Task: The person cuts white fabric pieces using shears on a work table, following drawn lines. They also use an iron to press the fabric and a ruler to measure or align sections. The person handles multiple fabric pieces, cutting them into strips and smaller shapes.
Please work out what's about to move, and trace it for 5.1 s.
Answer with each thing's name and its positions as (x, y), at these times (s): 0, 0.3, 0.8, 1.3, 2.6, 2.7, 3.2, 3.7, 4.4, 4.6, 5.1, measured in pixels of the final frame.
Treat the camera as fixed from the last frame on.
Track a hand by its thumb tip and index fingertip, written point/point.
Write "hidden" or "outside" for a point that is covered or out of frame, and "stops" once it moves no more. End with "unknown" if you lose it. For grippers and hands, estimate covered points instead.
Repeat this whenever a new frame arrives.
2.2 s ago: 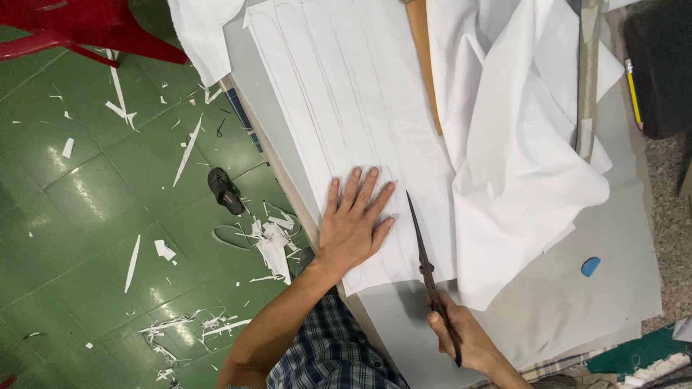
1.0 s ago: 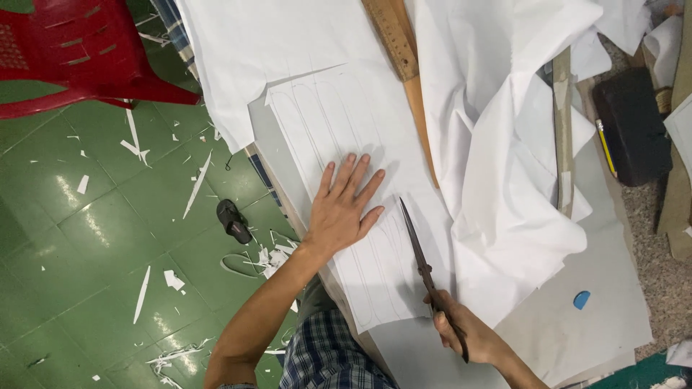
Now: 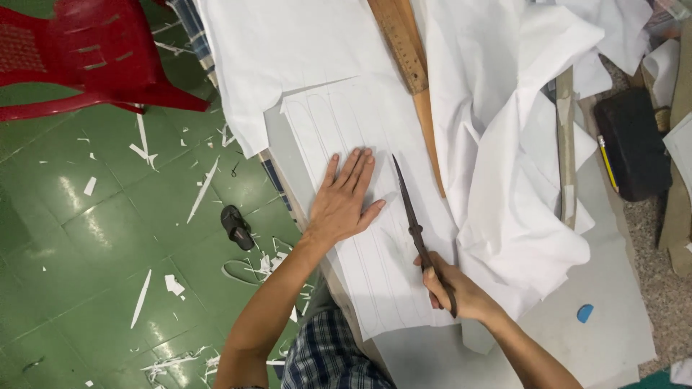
large dark metal shears: (416, 231) (411, 223) (409, 217) (407, 202) (405, 160) (412, 153) (419, 147) (445, 257) (489, 366) outside outside
white fabric panel with drawn lines: (365, 205) (365, 205) (365, 205) (365, 205) (365, 205) (365, 205) (365, 205) (365, 205) (396, 221) (441, 225) (471, 234)
large crumpled white fabric: (508, 178) (508, 178) (508, 178) (508, 178) (508, 178) (508, 178) (508, 178) (508, 178) (498, 152) (544, 166) (596, 192)
straight wooden ruler: (400, 45) (400, 45) (400, 45) (400, 45) (400, 45) (400, 45) (400, 45) (400, 45) (400, 45) outside outside
tapered light wooden curve ruler: (421, 97) (421, 97) (421, 97) (421, 97) (421, 97) (421, 97) (421, 97) (421, 97) (421, 97) (399, 31) (424, 24)
left hand: (385, 201)/(373, 156) (377, 185)/(370, 147) (371, 141)/(375, 109) (370, 140)/(363, 99) (370, 141)/(355, 95) (369, 142)/(356, 97) (369, 142)/(356, 97) (374, 143)/(360, 99) (425, 234)/(460, 211) (484, 232)/(506, 200) (422, 196)/(440, 174)
right hand: (424, 267)/(413, 270) (417, 257)/(409, 262) (417, 254)/(406, 254) (415, 235)/(406, 241) (418, 186)/(406, 202) (422, 174)/(422, 192) (422, 184)/(439, 191) (424, 297)/(438, 292) (455, 360)/(486, 373) outside outside

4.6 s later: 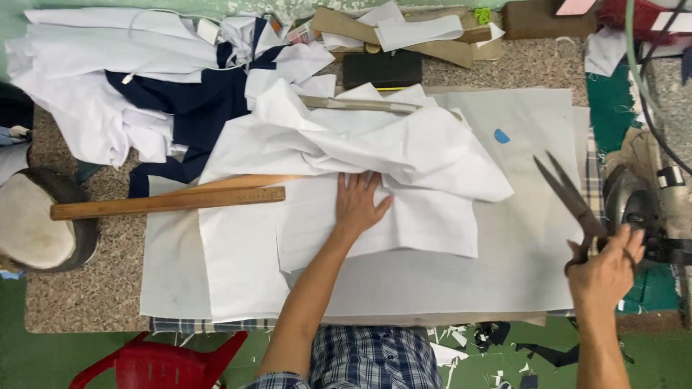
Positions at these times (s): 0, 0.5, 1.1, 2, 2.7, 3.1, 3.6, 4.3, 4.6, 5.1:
large dark metal shears: (590, 224) (631, 214) (462, 249) (495, 273) (477, 232) (495, 222) (485, 232) stops
steam iron: (634, 211) (634, 211) (634, 211) (634, 211) (634, 211) (634, 211) (634, 211) (645, 217) (477, 231) (312, 291)
white fabric panel with drawn lines: (378, 221) (388, 205) (429, 255) (395, 223) (332, 115) stops
large crumpled white fabric: (362, 140) (370, 140) (370, 140) (370, 140) (385, 144) (416, 145) (420, 151) stops
straight wooden ruler: (168, 203) (178, 199) (178, 199) (178, 199) (191, 198) (227, 182) stops
tapered light wooden curve ruler: (249, 182) (240, 183) (240, 183) (240, 183) (251, 188) (265, 183) stops
left hand: (392, 197)/(378, 171) (342, 232)/(335, 212) (400, 257)/(397, 236) (378, 189)/(371, 184) (310, 225)/(288, 200) (339, 214)/(321, 187) (343, 262)/(328, 236) (325, 321)/(305, 306) (283, 291)/(258, 280) (246, 294)/(222, 288)
right hand: (570, 239)/(632, 227) (658, 250)/(666, 222) (448, 277)/(467, 264) (458, 288)/(480, 289) (457, 258)/(480, 256) (466, 247)/(496, 243) (527, 253)/(541, 240) (650, 179)/(662, 180) (474, 230)/(483, 198) (291, 320)/(294, 287)

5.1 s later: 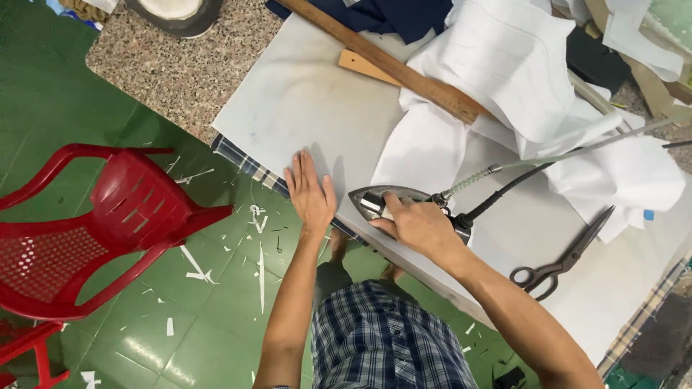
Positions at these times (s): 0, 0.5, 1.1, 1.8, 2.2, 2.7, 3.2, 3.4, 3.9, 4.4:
steam iron: (402, 213) (430, 221) (470, 238) (471, 244) (437, 222) (384, 202) (383, 201) (383, 201) (398, 197) (456, 222)
left hand: (326, 174)/(308, 153) (398, 184)/(381, 151) (417, 199)/(405, 168) (358, 196)/(345, 172) (353, 198)/(341, 171) (337, 165)/(322, 132) (336, 167)/(323, 133) (336, 167)/(324, 133) (367, 183)/(364, 144) (418, 212)/(420, 173)
right hand: (375, 224)/(387, 198) (417, 209)/(436, 205) (469, 226)/(483, 226) (469, 233)/(485, 230) (432, 208)/(452, 206) (379, 180)/(398, 193) (381, 185)/(395, 195) (381, 181)/(396, 193) (398, 174)/(409, 189) (470, 200)/(474, 219)

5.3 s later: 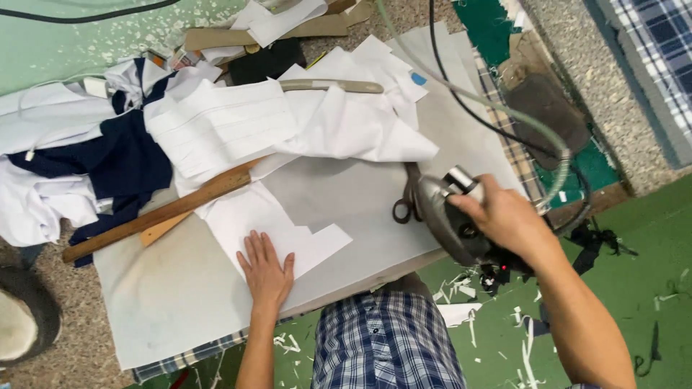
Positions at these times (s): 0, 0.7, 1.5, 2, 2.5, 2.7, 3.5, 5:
large dark metal shears: (412, 184) (412, 184) (416, 187) (364, 318) (316, 306) (319, 305) (355, 222) (351, 225)
steam iron: (460, 219) (557, 110) (518, 135) (518, 135) (518, 135) (518, 135) (518, 135) hidden
left hand: (293, 253)/(264, 235) (495, 211)/(479, 180) (275, 275)/(248, 260) (272, 278)/(253, 251) (267, 275)/(248, 250) (267, 274)/(248, 249) (245, 282)/(221, 271) (329, 260)/(302, 273)
right hand: (450, 200)/(475, 190) (560, 137)/(591, 103) (416, 217)/(430, 190) (367, 363)/(367, 350) (320, 339)/(311, 335) (320, 336)/(318, 342) (374, 254)/(375, 245) (365, 225)/(381, 220)

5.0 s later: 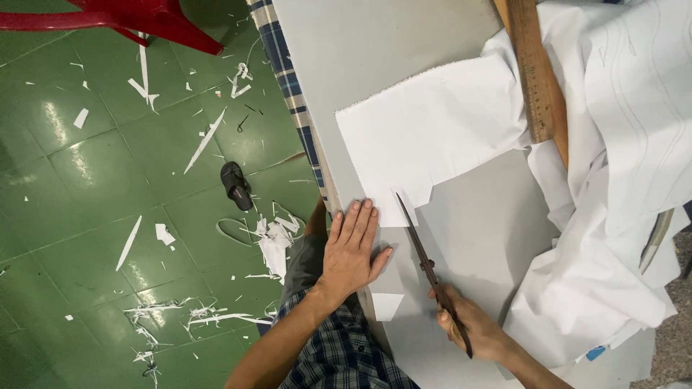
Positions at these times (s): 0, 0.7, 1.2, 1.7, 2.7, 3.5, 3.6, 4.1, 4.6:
large dark metal shears: (427, 266) (423, 251) (456, 282) (428, 260) (422, 252) (408, 229) (408, 230) (411, 225) (401, 203)
small rectangular white fabric strip: hidden (384, 208) (396, 208) (373, 168) (367, 149) stops
left hand: (392, 248)/(377, 209) (393, 248)/(379, 210) (394, 217)/(384, 208) (366, 160)/(361, 158) (376, 168)/(363, 130) stops
right hand: (438, 309)/(428, 304) (429, 294)/(427, 292) (468, 329)/(455, 327) (441, 308)/(430, 300) (434, 297)/(427, 303) (410, 268)/(407, 269) (410, 269)/(408, 270) (416, 265)/(410, 268) (400, 243)/(400, 243)

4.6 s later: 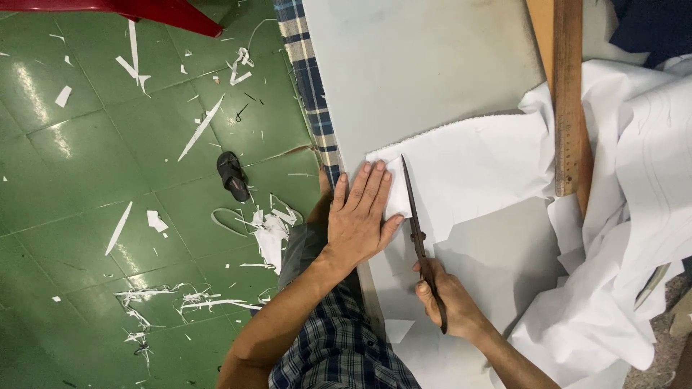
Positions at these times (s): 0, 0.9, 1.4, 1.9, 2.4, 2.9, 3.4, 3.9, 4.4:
large dark metal shears: (417, 238) (420, 231) (470, 318) (425, 379) outside outside outside outside outside
small rectangular white fabric strip: (393, 189) (393, 187) (398, 190) (536, 246) (514, 295) (493, 318) (437, 388) (444, 386) (477, 369)
left hand: (402, 216)/(389, 172) (401, 213)/(392, 171) (401, 193)/(393, 194) (554, 253)/(554, 234) (528, 309)/(531, 284) (506, 337)/(523, 297) outside/(500, 362) outside outside
right hand: (417, 281)/(413, 275) (419, 278)/(415, 272) (448, 371)/(437, 341) outside/(366, 368) outside outside outside outside outside

